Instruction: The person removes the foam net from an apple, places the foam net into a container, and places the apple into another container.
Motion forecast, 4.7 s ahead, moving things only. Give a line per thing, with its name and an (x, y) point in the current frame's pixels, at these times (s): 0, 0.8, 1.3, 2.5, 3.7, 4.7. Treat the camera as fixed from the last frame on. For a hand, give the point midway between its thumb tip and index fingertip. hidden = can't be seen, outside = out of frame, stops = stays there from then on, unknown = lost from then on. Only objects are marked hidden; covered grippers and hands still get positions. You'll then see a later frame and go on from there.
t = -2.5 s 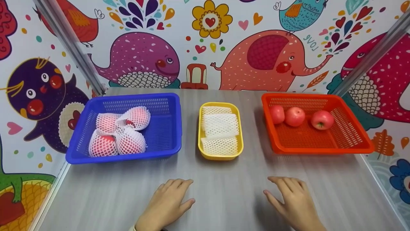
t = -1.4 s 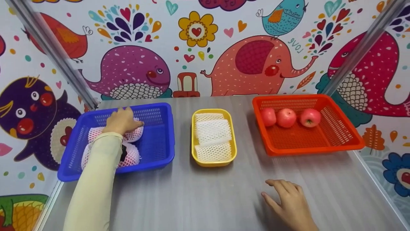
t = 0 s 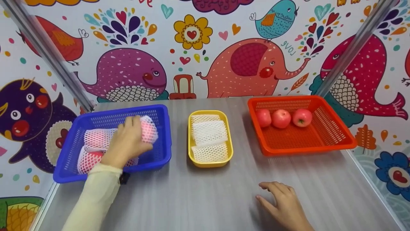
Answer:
pink streaked apple: (145, 132) (196, 195) (209, 202) (224, 201) (230, 201) (231, 199)
white foam net: (147, 130) (199, 194) (211, 201) (218, 204) (216, 143) (207, 150)
left hand: (145, 133) (197, 195) (210, 203) (217, 205) (213, 147) (206, 175)
right hand: (258, 194) (243, 198) (232, 198) (227, 204) (233, 203) (233, 202)

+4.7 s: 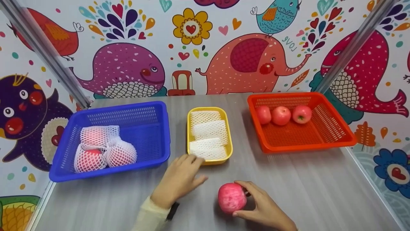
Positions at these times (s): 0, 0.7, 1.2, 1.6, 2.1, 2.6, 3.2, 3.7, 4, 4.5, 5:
pink streaked apple: (231, 198) (232, 196) (271, 143) (272, 127) (268, 129) (270, 132) stops
white foam net: (120, 153) (120, 153) (120, 153) (120, 153) (120, 153) (120, 153) (120, 153) (120, 153) (120, 153) (120, 153) (130, 153)
left hand: (205, 173) (194, 203) (196, 205) (196, 206) (192, 208) (194, 206) (194, 205) (192, 202) (176, 185) (136, 150) (126, 155)
right hand: (234, 200) (234, 198) (272, 147) (274, 129) (268, 136) (267, 141) (253, 174) (250, 178) (250, 178) (249, 180) (247, 183)

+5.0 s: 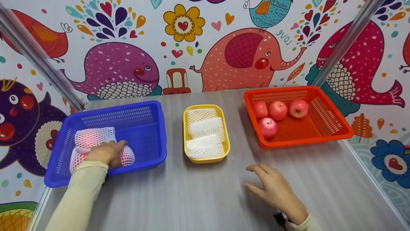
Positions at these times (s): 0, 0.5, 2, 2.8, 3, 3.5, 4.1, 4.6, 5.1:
red apple: (124, 156) (124, 150) (185, 196) (199, 193) (203, 194) (210, 192) (219, 192) (228, 198) (233, 204)
white foam net: (126, 155) (126, 150) (187, 196) (202, 193) (206, 194) (210, 192) (214, 191) (213, 188) (212, 184)
left hand: (123, 157) (125, 150) (185, 198) (200, 195) (204, 196) (212, 193) (208, 192) (195, 185) (196, 177)
right hand: (245, 181) (246, 181) (241, 187) (227, 194) (223, 197) (219, 196) (226, 193) (231, 199) (237, 203)

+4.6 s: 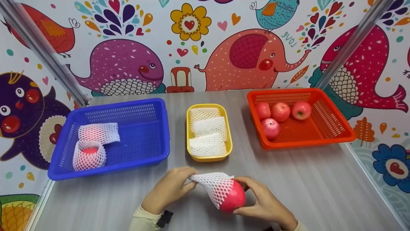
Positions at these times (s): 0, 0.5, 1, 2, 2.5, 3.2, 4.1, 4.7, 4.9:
red apple: (230, 196) (235, 202) (251, 189) (243, 190) (242, 190) (250, 179) (290, 126) (288, 129) (293, 133)
white foam net: (215, 185) (214, 182) (202, 160) (212, 137) (208, 138) stops
left hand: (197, 182) (199, 175) (185, 167) (199, 145) (195, 157) (185, 190) (189, 194) stops
right hand: (233, 198) (239, 201) (254, 191) (248, 192) (247, 191) (256, 180) (292, 128) (290, 127) (286, 134)

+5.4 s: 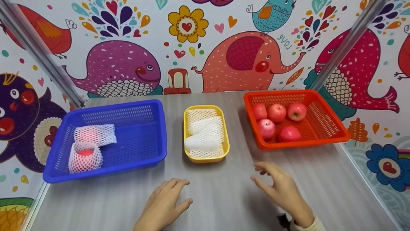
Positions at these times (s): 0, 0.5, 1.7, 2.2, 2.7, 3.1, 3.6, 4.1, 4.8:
red apple: (88, 136) (88, 136) (97, 135) (95, 135) (98, 134) (105, 121) (149, 154) (183, 187) (209, 193)
white foam net: (95, 135) (95, 135) (106, 134) (104, 134) (107, 135) (115, 120) (160, 153) (192, 186) (215, 196)
left hand: (191, 195) (187, 192) (101, 135) (93, 139) (95, 138) (107, 125) (152, 156) (182, 190) (209, 198)
right hand: (253, 175) (246, 185) (244, 188) (241, 191) (241, 189) (241, 189) (243, 190) (237, 193) (218, 200)

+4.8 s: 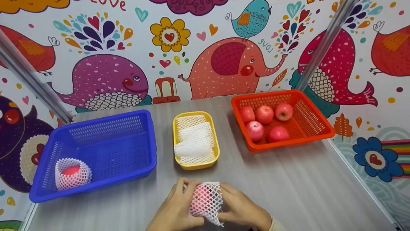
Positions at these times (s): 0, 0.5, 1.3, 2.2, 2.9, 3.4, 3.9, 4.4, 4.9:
red apple: (200, 198) (206, 203) (226, 201) (241, 200) (240, 198) (238, 197) (240, 196) (261, 166) (300, 121)
white foam net: (206, 201) (210, 205) (215, 202) (196, 126) (191, 129) (191, 127) (194, 126) (190, 124) (190, 124)
left hand: (201, 204) (209, 207) (194, 202) (185, 139) (184, 148) (190, 146) (197, 144) (180, 174) (163, 209)
right hand: (210, 205) (209, 210) (228, 203) (242, 202) (241, 200) (239, 200) (242, 198) (262, 169) (298, 124)

